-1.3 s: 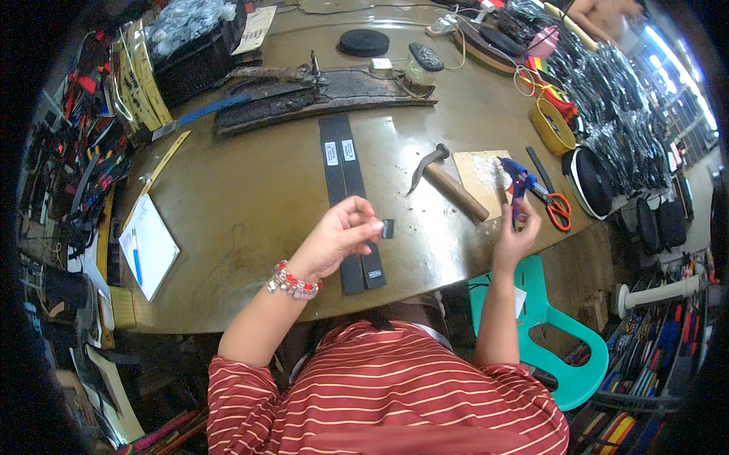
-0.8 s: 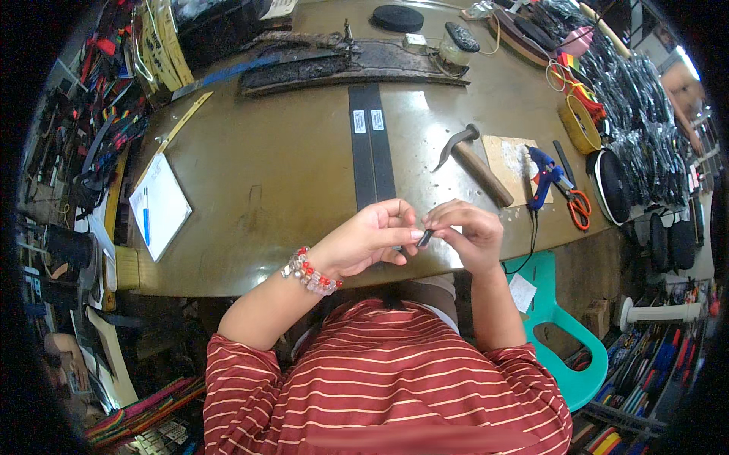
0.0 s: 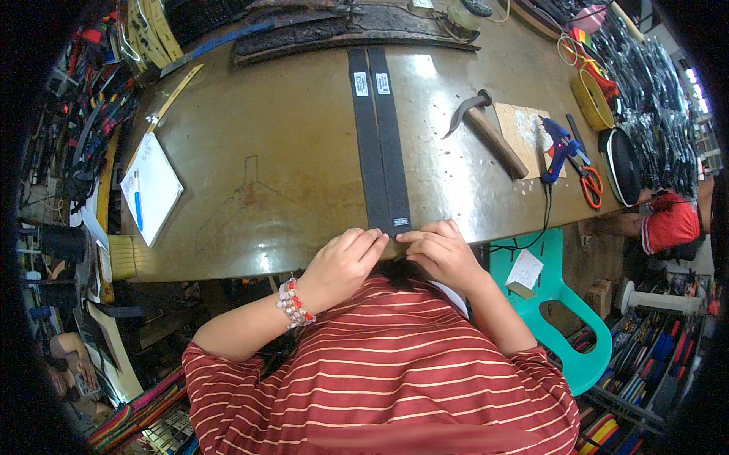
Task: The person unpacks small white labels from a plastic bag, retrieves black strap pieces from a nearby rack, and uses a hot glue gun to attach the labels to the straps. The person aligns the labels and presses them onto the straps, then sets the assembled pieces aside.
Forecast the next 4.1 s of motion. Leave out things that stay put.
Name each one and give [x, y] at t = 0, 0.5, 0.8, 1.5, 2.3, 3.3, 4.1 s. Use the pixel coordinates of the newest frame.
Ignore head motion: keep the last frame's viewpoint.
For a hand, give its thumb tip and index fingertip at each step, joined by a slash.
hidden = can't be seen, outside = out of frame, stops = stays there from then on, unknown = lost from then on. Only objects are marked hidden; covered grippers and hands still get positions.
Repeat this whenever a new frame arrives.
pair of black straps: [380, 148] [380, 148] [380, 148] [380, 148] [374, 177] [85, 316] hidden
wooden-handled hammer: [491, 135] [491, 135] [491, 135] [491, 135] [491, 135] [491, 135] [485, 121]
left hand: [369, 261]/[384, 238] [372, 265]/[389, 238] [371, 268]/[386, 243] [374, 264]/[386, 244] [352, 250]/[355, 234] [83, 327]/[87, 333] [111, 163]/[97, 156]
right hand: [412, 258]/[415, 252] [409, 222]/[412, 219] [391, 223]/[395, 217] [395, 240]/[391, 224] [390, 266]/[384, 250] [371, 227]/[361, 214] [482, 140]/[497, 136]

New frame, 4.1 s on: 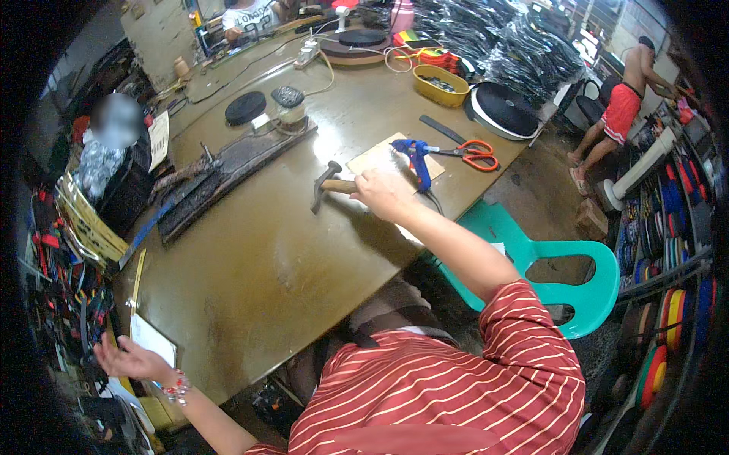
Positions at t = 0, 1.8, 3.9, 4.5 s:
wooden-handled hammer: [342, 187] [455, 142] stops
left hand: [117, 340]/[106, 337] [255, 284]/[259, 278] [261, 291]/[265, 285] [262, 294]/[267, 288]
right hand: [354, 199]/[364, 188] [597, 411]/[630, 408] unknown

